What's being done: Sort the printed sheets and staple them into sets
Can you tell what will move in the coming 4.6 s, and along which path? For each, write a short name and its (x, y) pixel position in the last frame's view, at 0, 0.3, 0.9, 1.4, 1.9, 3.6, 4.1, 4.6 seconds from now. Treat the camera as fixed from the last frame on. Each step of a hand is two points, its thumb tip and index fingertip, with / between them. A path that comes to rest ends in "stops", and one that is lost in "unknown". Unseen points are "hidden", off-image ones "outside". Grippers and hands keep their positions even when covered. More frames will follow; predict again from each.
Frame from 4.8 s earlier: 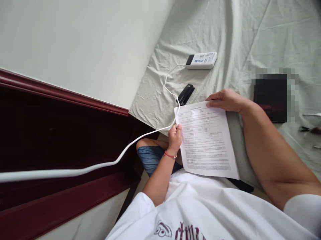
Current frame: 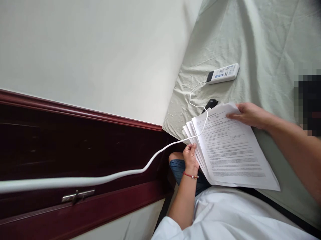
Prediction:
stack of printed sheets: (229, 147) (227, 146) (229, 147) (222, 141) (223, 140) (225, 138) (228, 138) (226, 141)
left hand: (196, 143)/(192, 147) (192, 142)/(187, 145) (191, 141)/(194, 143) (184, 141)/(184, 145) (186, 142)/(181, 142) unknown
right hand: (226, 116)/(228, 118) (228, 114)/(229, 116) (227, 115)/(225, 117) (233, 108)/(233, 111) (237, 105)/(238, 110) (236, 98)/(247, 106) (239, 98)/(250, 105) (235, 103)/(242, 108)

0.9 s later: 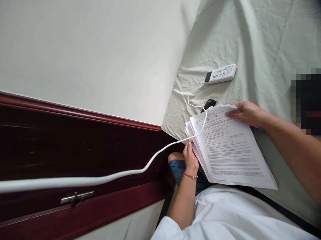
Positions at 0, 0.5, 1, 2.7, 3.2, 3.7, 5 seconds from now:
stack of printed sheets: (228, 147) (221, 141) (222, 140) (224, 137) (226, 138) (225, 140) (228, 146)
left hand: (190, 141)/(193, 143) (184, 141)/(183, 145) (186, 142)/(180, 142) unknown
right hand: (225, 115)/(224, 116) (231, 108)/(232, 111) (235, 105)/(236, 110) (234, 98)/(245, 106) (237, 98)/(248, 105) (233, 103)/(240, 108) (227, 109)/(234, 113)

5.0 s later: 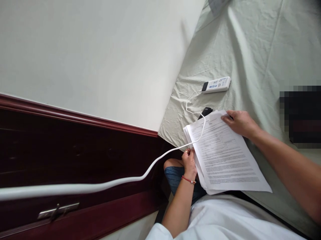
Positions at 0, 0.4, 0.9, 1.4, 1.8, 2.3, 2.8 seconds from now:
stack of printed sheets: (224, 154) (220, 154) (221, 156) (221, 158) (224, 161) (226, 166) (227, 167)
left hand: (195, 147)/(193, 152) (188, 147)/(187, 144) (197, 147)/(196, 143) (194, 151)/(197, 148) (199, 155)/(200, 149) (191, 145)/(188, 134) (189, 139)/(188, 137)
right hand: (223, 117)/(229, 122) (221, 117)/(226, 122) (215, 118)/(220, 120) (212, 128)/(208, 128) (214, 132)/(211, 132) (213, 137)/(212, 139) (211, 128)/(212, 132)

